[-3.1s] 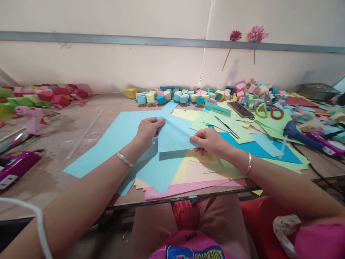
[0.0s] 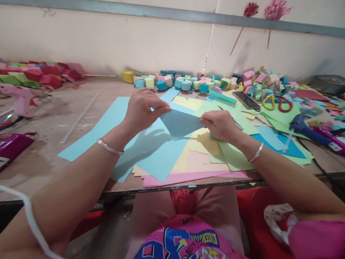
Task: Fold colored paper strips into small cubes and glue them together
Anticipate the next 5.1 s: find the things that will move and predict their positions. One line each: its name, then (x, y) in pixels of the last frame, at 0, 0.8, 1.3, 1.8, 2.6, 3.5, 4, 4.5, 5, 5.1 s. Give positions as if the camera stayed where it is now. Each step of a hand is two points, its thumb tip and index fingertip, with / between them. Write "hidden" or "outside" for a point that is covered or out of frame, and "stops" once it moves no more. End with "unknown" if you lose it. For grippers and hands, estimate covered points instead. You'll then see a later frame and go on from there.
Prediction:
light blue paper square: (181, 124) (179, 123) (178, 120) (175, 113) (176, 115) (189, 109) (185, 112) (178, 120) (177, 121) (173, 124)
left hand: (173, 109)/(171, 113) (161, 108)/(161, 107) (159, 105)/(159, 105) (170, 119)/(178, 101) (172, 117)/(180, 105) (172, 110)/(178, 107) (166, 112)/(174, 105) (167, 109)/(168, 105) (170, 116)/(170, 115) (171, 112)/(170, 115)
right hand: (199, 121)/(202, 128) (201, 121)/(202, 125) (201, 117)/(204, 121) (201, 115)/(203, 118) (191, 129)/(191, 123) (207, 111)/(206, 108) (203, 113)/(200, 111) (193, 117)/(185, 113) (192, 124)/(191, 128) (192, 124)/(190, 127)

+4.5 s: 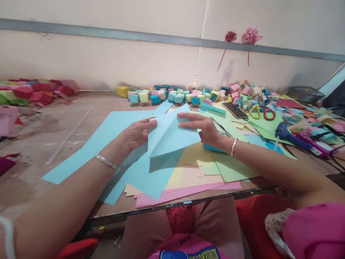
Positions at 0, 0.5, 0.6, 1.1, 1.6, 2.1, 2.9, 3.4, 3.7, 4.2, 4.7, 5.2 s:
light blue paper square: (171, 134) (171, 134) (167, 137) (170, 131) (172, 130) (173, 129) (175, 130) (178, 136) (177, 140) (178, 144) (181, 144) (183, 145)
left hand: (160, 124)/(161, 120) (164, 130)/(164, 128) (165, 126)/(164, 128) (164, 124)/(165, 128) (160, 121)/(163, 125) (160, 124)/(162, 126) (160, 125)/(163, 127) (164, 129)/(166, 133) (164, 132)/(164, 138) (160, 139)/(163, 142) (170, 135)/(181, 139) (181, 137)/(178, 140)
right hand: (186, 131)/(178, 128) (186, 137)/(184, 140) (186, 137)/(184, 140) (188, 128)/(190, 130) (190, 128)/(194, 130) (189, 128)/(191, 129) (193, 121)/(192, 125) (192, 125)/(192, 128) (191, 129)/(192, 133) (190, 133)/(192, 137) stops

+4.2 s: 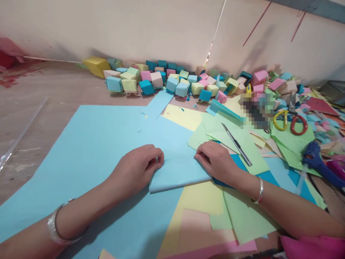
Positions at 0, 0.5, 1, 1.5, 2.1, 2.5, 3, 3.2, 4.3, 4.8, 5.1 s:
light blue paper square: (180, 173) (184, 173) (186, 172) (188, 171) (190, 172) (190, 171) (186, 173) (184, 173) (180, 175) (178, 169) (180, 170)
left hand: (156, 163)/(159, 167) (170, 163)/(184, 164) (185, 159)/(179, 162) (184, 174)/(179, 167) (187, 189)/(184, 169) (187, 178)/(182, 166) (170, 185)/(189, 168) (172, 184)/(190, 168) (169, 188)/(188, 167) (146, 188)/(171, 151) (164, 166)/(171, 155)
right hand: (197, 154)/(199, 159) (196, 155)/(201, 159) (196, 155)/(202, 159) (197, 154)/(202, 158) (197, 155)/(202, 158) (197, 155)/(201, 158) (195, 152)/(198, 156) (198, 153)/(197, 157) (195, 189)/(193, 186) (198, 188)/(191, 181) (201, 183)/(190, 175)

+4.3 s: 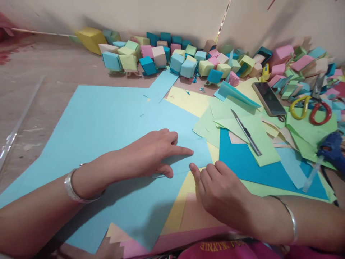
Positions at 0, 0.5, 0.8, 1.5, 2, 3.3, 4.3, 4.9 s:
light blue paper square: (183, 160) (181, 155) (183, 156) (184, 171) (181, 165) (174, 152) (184, 133) (184, 135)
left hand: (171, 173)/(191, 154) (149, 172)/(174, 137) (167, 152)/(174, 140) (189, 185)/(196, 142) (190, 147)/(203, 140) (174, 144)/(181, 128) (173, 127)/(172, 111) (165, 125)/(166, 121)
right hand: (198, 175)/(196, 172) (201, 174)/(194, 167) (204, 170)/(194, 161) (209, 177)/(199, 171) (204, 176)/(189, 166) (200, 159)/(189, 160) (209, 135)/(208, 140) (211, 132)/(212, 135)

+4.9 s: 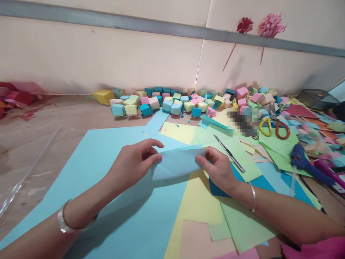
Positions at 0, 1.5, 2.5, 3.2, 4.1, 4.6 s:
light blue paper square: (177, 163) (174, 184) (179, 184) (177, 186) stops
left hand: (161, 156)/(162, 153) (156, 174)/(157, 179) (171, 183)/(169, 184) (170, 185)/(168, 184) (163, 192)/(167, 183) (163, 192)/(168, 182)
right hand: (198, 157)/(200, 159) (193, 167)/(194, 172) (193, 167)/(194, 171) (183, 204)/(178, 203) (181, 200)/(177, 190) (190, 218)/(184, 211)

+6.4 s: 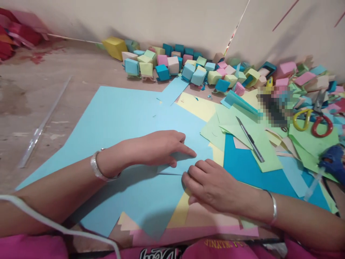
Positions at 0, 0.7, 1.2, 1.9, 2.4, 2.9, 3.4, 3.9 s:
light blue paper square: (184, 161) (179, 161) (185, 161) (187, 157) (188, 160) (186, 145) (188, 145) (185, 150)
left hand: (176, 163)/(195, 157) (174, 163)/(194, 158) (173, 162)/(195, 156) (183, 155)/(190, 143) (191, 154)/(188, 146) (191, 136)/(186, 139) (190, 136)/(186, 139) (190, 137)/(186, 143)
right hand: (187, 201)/(188, 181) (170, 205)/(159, 174) (202, 204)/(196, 173) (206, 155)/(204, 145) (208, 153)/(207, 143) (210, 150)/(210, 146) (210, 151)/(218, 155) (209, 151)/(212, 151)

